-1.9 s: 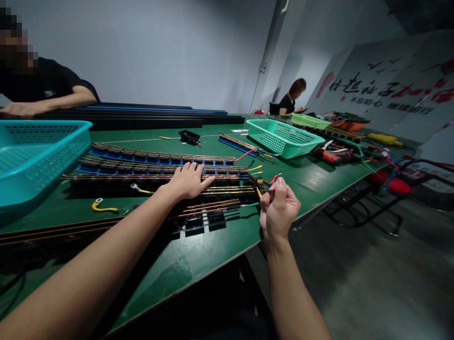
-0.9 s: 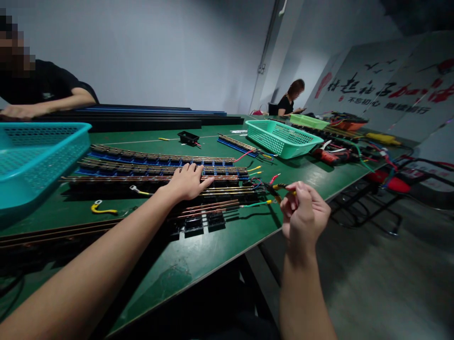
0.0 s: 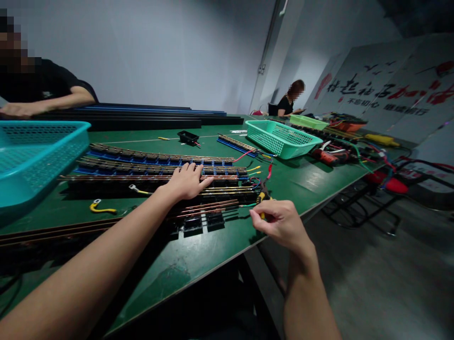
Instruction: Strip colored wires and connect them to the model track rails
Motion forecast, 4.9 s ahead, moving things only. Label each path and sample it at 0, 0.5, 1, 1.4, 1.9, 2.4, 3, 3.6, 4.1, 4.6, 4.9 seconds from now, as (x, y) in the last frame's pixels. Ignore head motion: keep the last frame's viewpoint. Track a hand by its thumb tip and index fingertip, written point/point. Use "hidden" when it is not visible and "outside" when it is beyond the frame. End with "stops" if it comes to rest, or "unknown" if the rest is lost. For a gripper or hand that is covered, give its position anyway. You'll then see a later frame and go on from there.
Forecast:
yellow and black needle-nose pliers: (263, 200) (268, 194) (280, 196) (283, 197) (285, 217) (267, 223) (250, 235) (251, 232) (267, 225) (271, 165) (248, 156)
right hand: (251, 210)/(256, 224) (267, 194)/(265, 196) (305, 186)/(298, 194) (313, 189)/(302, 194) (319, 229)/(310, 225) (294, 228)/(283, 229) (239, 259)/(237, 271) (244, 250)/(242, 263) (291, 226)/(279, 232) (299, 154)/(289, 161) (257, 140)/(255, 146)

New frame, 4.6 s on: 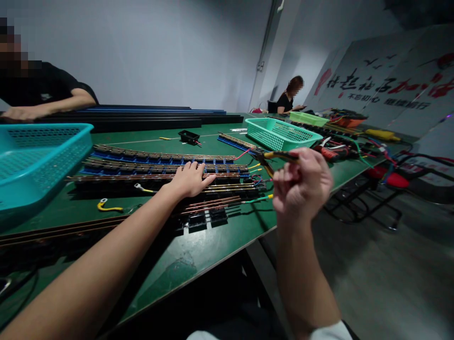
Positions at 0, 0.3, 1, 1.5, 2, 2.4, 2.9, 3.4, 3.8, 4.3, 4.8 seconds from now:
yellow and black needle-nose pliers: (272, 161) (249, 153) (249, 153) (247, 155) (237, 161) (232, 169) (240, 159) (250, 156) (264, 163) (255, 164) (240, 176)
right hand: (299, 149)/(289, 156) (257, 137)/(255, 143) (256, 143)/(253, 146) (253, 143)/(250, 147) (230, 156)/(236, 171) (222, 168)/(230, 180) (235, 151)/(236, 167) (261, 139)/(250, 151) (276, 152)/(267, 158) (259, 154)/(255, 166) (232, 177)/(238, 189)

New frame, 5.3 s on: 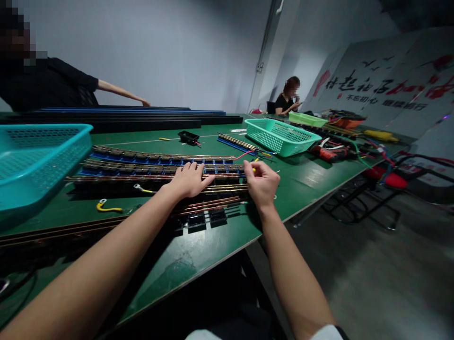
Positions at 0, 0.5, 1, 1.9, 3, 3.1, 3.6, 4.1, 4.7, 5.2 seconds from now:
yellow and black needle-nose pliers: (253, 170) (260, 169) (262, 182) (254, 188) (243, 192) (249, 190) (259, 185) (264, 187) (278, 191) (267, 195)
right hand: (246, 161)/(246, 170) (273, 155)/(265, 162) (280, 171)/(272, 174) (247, 181)/(249, 195) (231, 196)/(233, 202) (241, 187)/(242, 185) (275, 176)/(272, 179) (281, 181)/(274, 183) (295, 178)/(289, 183) (258, 189)/(261, 201)

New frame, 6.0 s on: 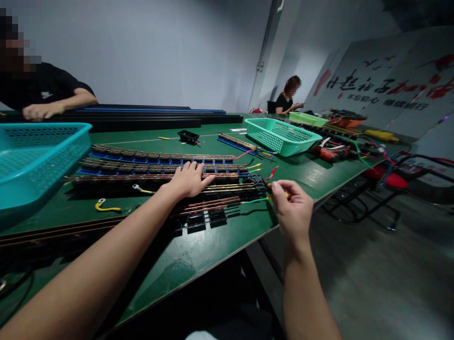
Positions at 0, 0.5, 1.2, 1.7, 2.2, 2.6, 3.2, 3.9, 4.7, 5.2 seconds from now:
yellow and black needle-nose pliers: (272, 192) (281, 192) (278, 215) (268, 212) (259, 218) (258, 218) (269, 211) (289, 216) (247, 152) (247, 155)
right hand: (272, 183)/(272, 187) (298, 180)/(296, 186) (306, 206)/(302, 214) (286, 202)/(282, 212) (257, 226)/(263, 243) (254, 229)/(260, 239) (295, 197)/(290, 207) (334, 208)/(327, 217) (253, 140)/(252, 142) (250, 143)/(247, 151)

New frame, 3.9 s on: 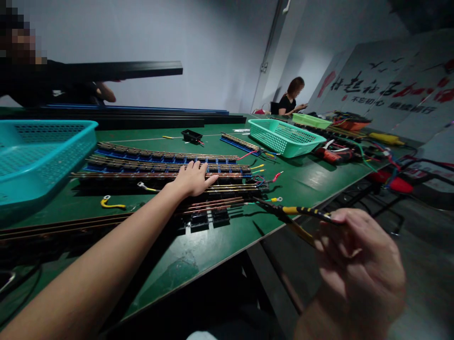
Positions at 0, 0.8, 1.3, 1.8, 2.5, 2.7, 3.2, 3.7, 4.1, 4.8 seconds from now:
yellow and black needle-nose pliers: (294, 217) (251, 153) (250, 156) (240, 165) (237, 168) (244, 164) (253, 158) (268, 168) (262, 167) (261, 172)
right hand: (341, 211)/(333, 219) (258, 141)/(256, 143) (254, 143)/(251, 152) (231, 161)/(241, 175) (229, 165)/(239, 178) (236, 156)/(241, 171) (262, 145)/(256, 150) (283, 161)/(276, 160) (276, 156)/(272, 159) (256, 165)/(258, 164)

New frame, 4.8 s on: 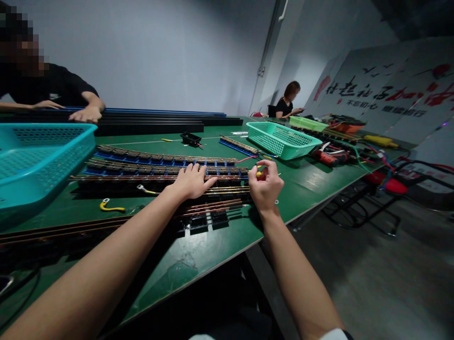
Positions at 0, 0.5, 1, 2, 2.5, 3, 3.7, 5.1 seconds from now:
yellow and black needle-nose pliers: (259, 174) (241, 179) (260, 174) (264, 179) (258, 187) (254, 194) (259, 188) (247, 196)
right hand: (254, 168)/(256, 166) (236, 185)/(234, 185) (257, 167)/(257, 165) (273, 171)/(273, 172) (273, 177)/(272, 179) (251, 190)/(248, 188) (274, 184)/(269, 183) (241, 198)/(236, 199)

